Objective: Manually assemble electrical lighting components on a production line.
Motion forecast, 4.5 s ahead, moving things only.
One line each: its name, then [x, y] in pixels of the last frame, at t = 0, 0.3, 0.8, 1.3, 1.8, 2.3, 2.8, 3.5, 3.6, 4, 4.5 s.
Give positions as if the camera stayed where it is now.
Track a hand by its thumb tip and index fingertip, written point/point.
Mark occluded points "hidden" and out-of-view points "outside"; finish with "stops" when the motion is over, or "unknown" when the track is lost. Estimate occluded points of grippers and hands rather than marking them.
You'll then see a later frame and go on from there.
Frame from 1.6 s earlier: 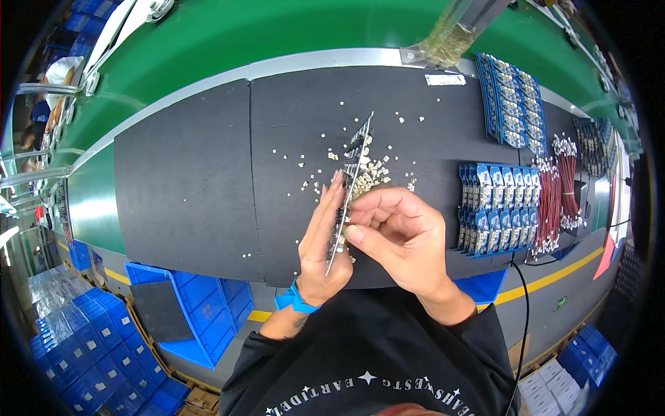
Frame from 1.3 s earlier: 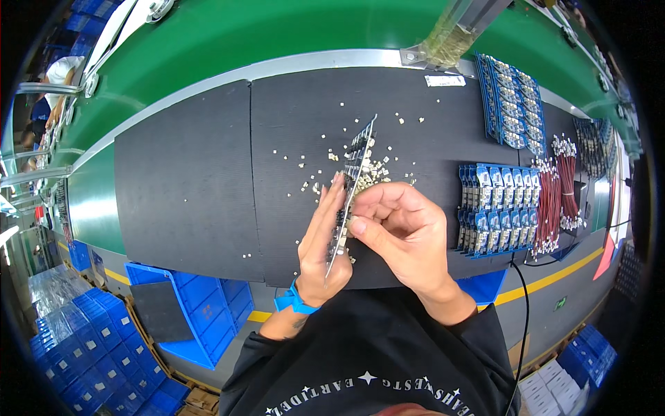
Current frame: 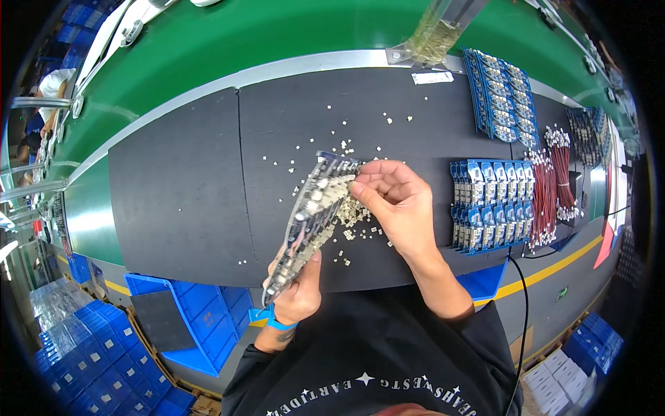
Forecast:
blue circuit board panel: [310, 220] [319, 222] [316, 220] [323, 221] [322, 221] [326, 220] [326, 220] [335, 223] [333, 220] [316, 218] [328, 218]
left hand: [315, 252]/[304, 230] [316, 252]/[313, 231] [316, 250]/[307, 227] [317, 250]/[314, 227] [316, 249]/[313, 226] [325, 247]/[315, 225] [322, 243]/[311, 221] [317, 247]/[321, 221] [315, 248]/[319, 221] [313, 247]/[309, 223] [319, 244]/[311, 221]

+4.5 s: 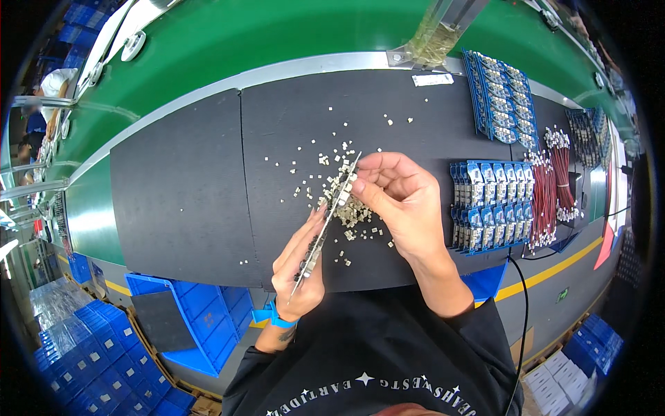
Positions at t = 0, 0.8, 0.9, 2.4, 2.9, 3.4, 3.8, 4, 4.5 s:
blue circuit board panel: [328, 218] [305, 217] [291, 214] [501, 209] stops
blue circuit board panel: [504, 99] [504, 99] [504, 99] [504, 99] [505, 100] [553, 130] [373, 228] [319, 198] [300, 227]
left hand: [320, 245]/[312, 221] [293, 247]/[291, 219] [287, 246]/[281, 218] [476, 265]/[480, 198] [463, 278]/[470, 217] [366, 227]/[379, 175] [371, 267]/[385, 233] [338, 254]/[331, 219] [322, 251]/[311, 236]
right hand: [354, 186]/[358, 165] [358, 197]/[357, 170] [355, 199]/[354, 172] [534, 224]/[536, 219] [522, 131]/[532, 139] [618, 154]/[606, 139] [395, 157]/[415, 140] [410, 219]/[420, 224] [371, 215]/[376, 219]

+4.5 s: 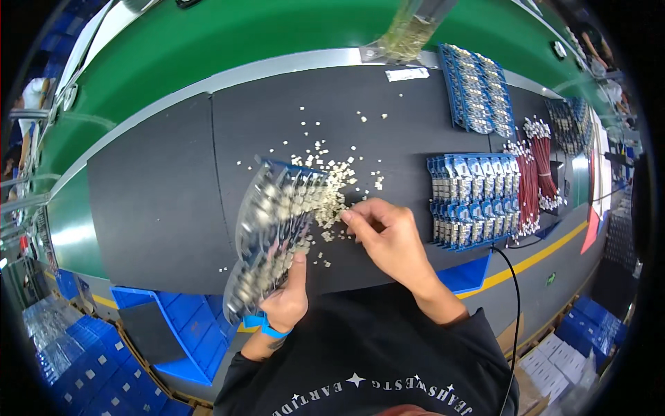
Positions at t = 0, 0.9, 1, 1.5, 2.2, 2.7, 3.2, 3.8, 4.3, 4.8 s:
blue circuit board panel: [275, 231] [287, 236] [300, 244] [307, 236] [286, 224] [249, 196] [271, 211] [301, 205] [269, 204] [278, 202]
left hand: [300, 254]/[287, 240] [300, 244]/[293, 234] [301, 240]/[294, 232] [300, 242]/[292, 232] [294, 235]/[286, 224] [271, 231]/[250, 201] [308, 249]/[287, 215] [319, 249]/[307, 223] [302, 245]/[277, 209] [307, 242]/[299, 217]
right hand: [346, 215]/[352, 218] [321, 207]/[321, 208] [325, 210]/[326, 211] [325, 210]/[322, 211] [338, 206]/[335, 204] [339, 211]/[341, 210] [323, 229]/[328, 208] [333, 227]/[340, 212] [331, 224]/[337, 213] [331, 220]/[336, 216]

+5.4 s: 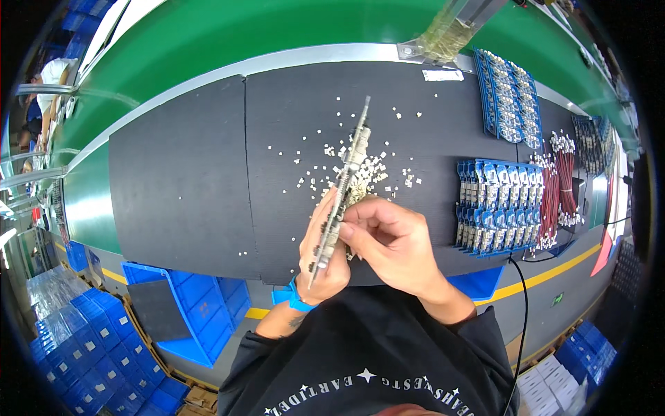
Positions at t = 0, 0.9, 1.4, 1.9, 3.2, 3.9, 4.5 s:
blue circuit board panel: [342, 192] [320, 181] [343, 184] [289, 180] [327, 193] stops
left hand: [336, 230]/[332, 198] [325, 227]/[324, 200] [341, 226]/[336, 192] [316, 230]/[300, 196] [335, 238]/[328, 210] [333, 232]/[334, 202] [331, 231]/[326, 202]
right hand: [341, 233]/[344, 224] [360, 227]/[366, 218] [343, 243]/[343, 240] [359, 210]/[368, 202] [346, 212]/[354, 184] [344, 215]/[350, 190] [342, 213]/[348, 187]

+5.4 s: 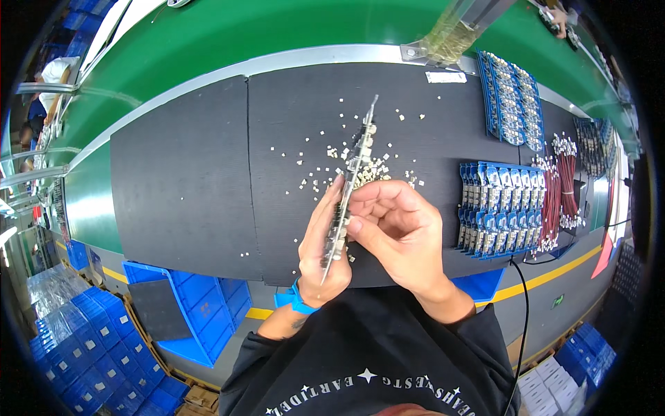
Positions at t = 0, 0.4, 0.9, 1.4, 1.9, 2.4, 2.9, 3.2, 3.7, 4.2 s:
blue circuit board panel: [348, 189] [348, 189] [346, 186] [353, 188] [303, 179] [294, 181] [317, 210] [319, 215] [319, 215] [327, 221]
left hand: [338, 230]/[336, 200] [336, 232]/[336, 201] [333, 233]/[334, 198] [337, 236]/[334, 201] [329, 229]/[310, 196] [320, 225]/[293, 193] [330, 244]/[310, 221] stops
right hand: [349, 225]/[353, 194] [352, 223]/[354, 192] [357, 225]/[358, 196] [358, 226]/[361, 192] [375, 205]/[380, 183] [385, 188]/[389, 174] [376, 188]/[384, 169] [377, 180]/[385, 161] [374, 181]/[380, 160] [371, 185]/[379, 162]

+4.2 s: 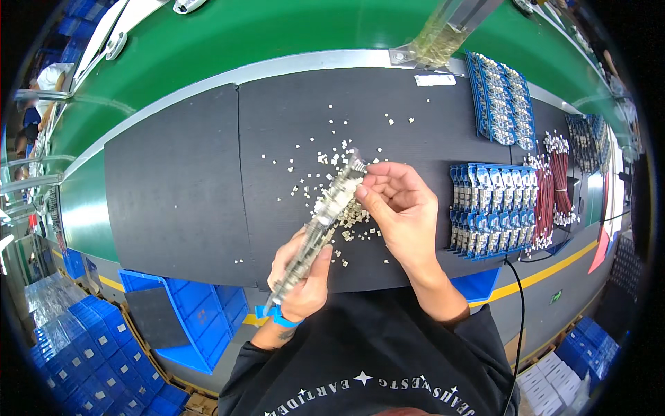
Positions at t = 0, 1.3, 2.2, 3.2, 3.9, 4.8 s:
blue circuit board panel: [319, 227] [335, 220] [338, 219] [342, 217] [279, 197] [328, 199]
left hand: [324, 248]/[304, 231] [327, 243]/[321, 228] [326, 244]/[324, 225] [324, 239]/[322, 218] [302, 237]/[282, 211] [297, 239]/[294, 212]
right hand: [361, 190]/[369, 167] [360, 192]/[368, 163] [370, 191]/[376, 161] [377, 191]/[383, 157] [370, 192]/[373, 174] [389, 177]/[424, 116]

